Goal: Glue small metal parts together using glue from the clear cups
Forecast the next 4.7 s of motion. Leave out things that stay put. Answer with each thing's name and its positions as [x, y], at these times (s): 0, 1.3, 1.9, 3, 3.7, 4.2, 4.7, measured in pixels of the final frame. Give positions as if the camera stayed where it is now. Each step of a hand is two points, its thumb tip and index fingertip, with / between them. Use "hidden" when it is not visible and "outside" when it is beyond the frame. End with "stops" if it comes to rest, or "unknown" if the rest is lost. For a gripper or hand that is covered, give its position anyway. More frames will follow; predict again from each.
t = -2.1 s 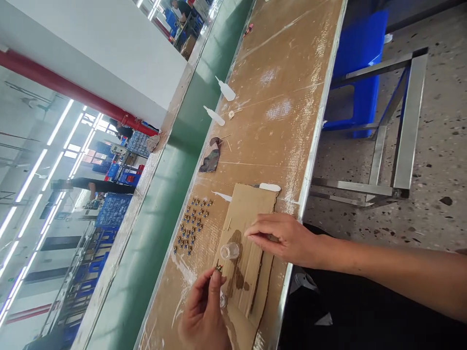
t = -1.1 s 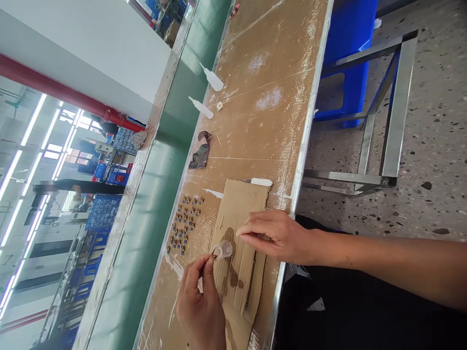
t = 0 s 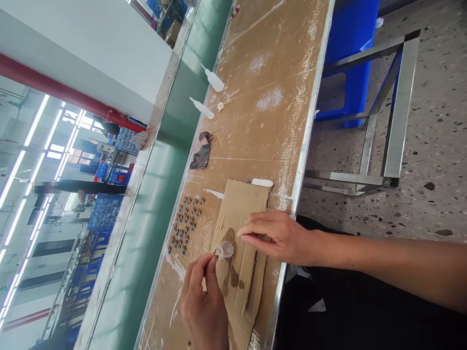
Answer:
small gold and blue metal part: [217, 254] outside outside outside outside outside outside
left hand: [212, 260]/[214, 257] outside outside outside outside outside outside
right hand: [245, 238]/[240, 241] [245, 251]/[241, 255] [244, 250]/[242, 251] [245, 249]/[244, 248] [246, 248]/[245, 248] [246, 255]/[241, 255] outside

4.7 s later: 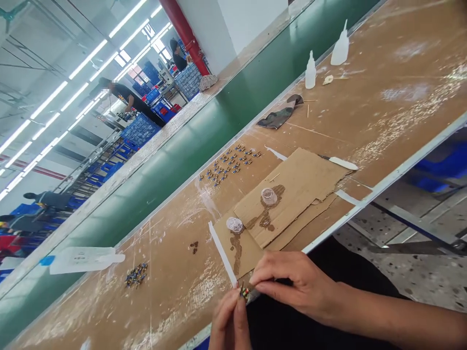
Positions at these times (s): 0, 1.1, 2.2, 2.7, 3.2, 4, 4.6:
small gold and blue metal part: [244, 291] [260, 297] [258, 292] [256, 292] [254, 293] [256, 292] [249, 289]
left hand: [243, 303]/[242, 296] [254, 309]/[257, 301] [254, 302]/[257, 296] [254, 297]/[247, 293] [254, 298]/[249, 297] [259, 307]/[254, 304] [253, 304]/[248, 301]
right hand: [257, 289]/[250, 290] [268, 297]/[264, 301] [267, 290]/[258, 292] [266, 291]/[261, 290] [267, 293]/[260, 294] [259, 295]/[253, 290] [259, 292]/[245, 268]

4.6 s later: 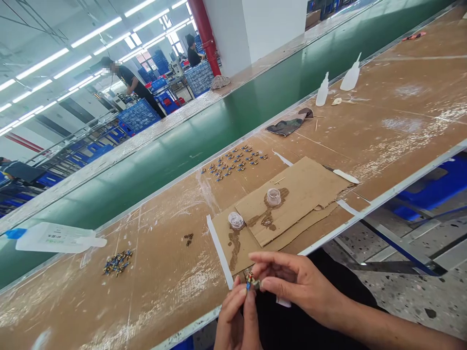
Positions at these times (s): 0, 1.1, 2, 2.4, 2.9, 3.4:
small gold and blue metal part: [250, 281] [260, 286] [266, 292] [263, 289] [264, 291] [265, 293]
right hand: [262, 283]/[247, 260] [270, 280]/[263, 282] [272, 292]/[266, 292] [272, 290]/[268, 292] [276, 290]/[269, 293] [278, 293]/[269, 295]

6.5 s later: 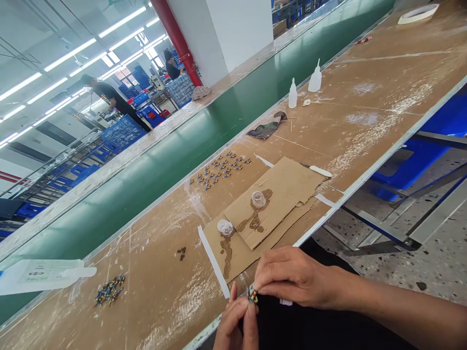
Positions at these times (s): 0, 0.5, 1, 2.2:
small gold and blue metal part: [253, 296] [206, 202] [222, 182] [218, 184]
left hand: [250, 308]/[247, 305] [205, 207]/[204, 209] [216, 183]/[213, 185] unknown
right hand: [262, 293]/[255, 295] [293, 193]/[284, 194] [288, 187]/[280, 191] [285, 194]/[282, 192]

